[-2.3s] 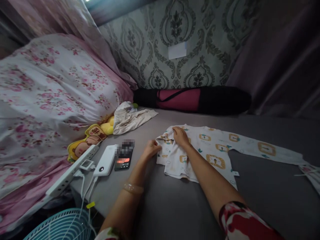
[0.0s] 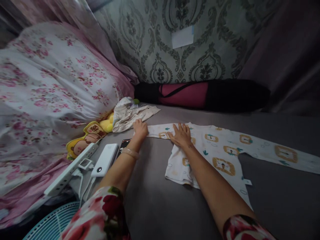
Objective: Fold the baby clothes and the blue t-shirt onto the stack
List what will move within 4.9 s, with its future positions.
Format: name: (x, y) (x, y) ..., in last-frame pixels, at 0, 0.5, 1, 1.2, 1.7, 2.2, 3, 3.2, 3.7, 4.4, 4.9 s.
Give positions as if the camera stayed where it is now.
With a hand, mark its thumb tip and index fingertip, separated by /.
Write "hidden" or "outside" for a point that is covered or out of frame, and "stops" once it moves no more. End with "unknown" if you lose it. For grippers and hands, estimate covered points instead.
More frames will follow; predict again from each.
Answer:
white lion-print baby shirt: (211, 157) (212, 154) (208, 154) (201, 158) (205, 161) (207, 162) (205, 159) stops
left hand: (147, 127)/(147, 127) (164, 132)/(162, 126) (152, 127)/(149, 124) (156, 132)/(153, 130) (169, 165)/(163, 170) (169, 172)/(160, 175) (174, 148)/(169, 153) (172, 140)/(169, 142) (172, 138)/(170, 137) (170, 134)/(168, 132) (170, 137)/(171, 135)
right hand: (169, 132)/(174, 125) (172, 131)/(174, 124) (170, 131)/(174, 124) (199, 129)/(197, 124) (247, 195)/(256, 212) (252, 203)/(270, 220) (241, 156)/(244, 161) (236, 154)/(241, 158) (234, 154)/(238, 158) (242, 161)/(240, 156) (241, 163)/(236, 153)

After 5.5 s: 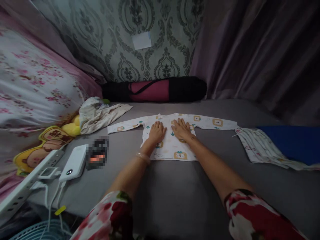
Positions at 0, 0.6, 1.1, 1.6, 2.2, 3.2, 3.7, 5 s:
left hand: (165, 128)/(162, 123) (157, 153)/(157, 141) (138, 148)/(140, 149) (142, 141)/(142, 142) (141, 141)/(145, 138) (157, 146)/(152, 137) (156, 139)/(150, 131) (161, 142)/(158, 138)
right hand: (173, 125)/(174, 120) (181, 155)/(178, 144) (195, 170)/(190, 163) (179, 150)/(177, 147) (178, 153)/(176, 143) (184, 149)/(190, 138) (184, 148)/(189, 136) (230, 108)/(232, 108)

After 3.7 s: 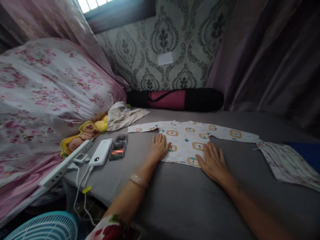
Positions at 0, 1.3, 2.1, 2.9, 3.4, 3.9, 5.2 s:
left hand: (170, 143)/(165, 135) (175, 147)/(172, 142) (209, 135)/(204, 126) (207, 133)/(203, 124) (173, 117)/(177, 123) (177, 124)/(176, 123) unknown
right hand: (198, 155)/(203, 144) (249, 121)/(251, 121) (253, 120)/(253, 119) (231, 106)/(232, 103) (194, 111)/(192, 112) (213, 112)/(209, 113) (190, 124)/(196, 121)

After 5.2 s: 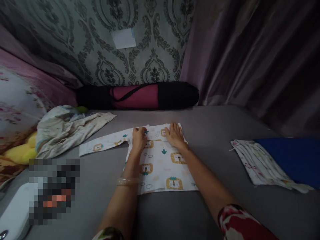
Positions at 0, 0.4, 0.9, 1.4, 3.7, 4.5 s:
white lion-print baby shirt: (163, 157) (163, 156) (164, 156) (164, 157) (159, 155) (157, 155)
right hand: (166, 128)/(172, 123) (169, 130)/(176, 124) (169, 129)/(176, 123) (169, 131)/(174, 124) (130, 135)/(131, 130) (123, 139)/(132, 129)

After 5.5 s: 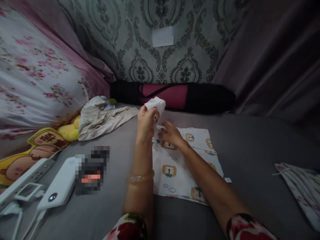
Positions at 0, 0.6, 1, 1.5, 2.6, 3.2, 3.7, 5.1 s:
left hand: (156, 108)/(154, 102) (162, 115)/(162, 116) (158, 134)/(157, 130) (161, 128)/(158, 130) (154, 126)/(155, 126) (173, 132)/(166, 126) (172, 133)/(164, 126) (180, 135)/(178, 126)
right hand: (162, 130)/(161, 124) (205, 124)/(192, 129) (195, 132)/(196, 130) (202, 137)/(203, 136) (206, 131)/(203, 129) (181, 138)/(182, 130) (195, 137)/(201, 131) (188, 136)/(186, 128)

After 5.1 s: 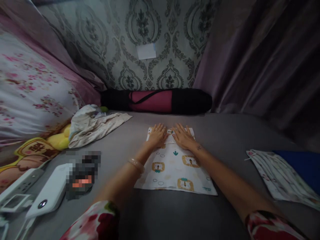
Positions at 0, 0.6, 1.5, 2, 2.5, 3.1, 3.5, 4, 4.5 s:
white lion-print baby shirt: (174, 158) (173, 157) (172, 158) (174, 163) (175, 166) (174, 163) stops
left hand: (167, 135)/(165, 127) (163, 133)/(162, 127) (168, 149)/(165, 138) (162, 176)/(163, 161) (141, 198)/(150, 186) (138, 190)/(143, 187) (140, 193)/(140, 194) (136, 184)/(138, 180) (133, 181)/(139, 177)
right hand: (174, 135)/(173, 128) (179, 132)/(180, 125) (177, 149)/(175, 140) (179, 182)/(174, 165) (202, 236)/(185, 210) (218, 199)/(206, 196) (214, 192)/(207, 191) (213, 187)/(203, 180) (222, 188)/(207, 184)

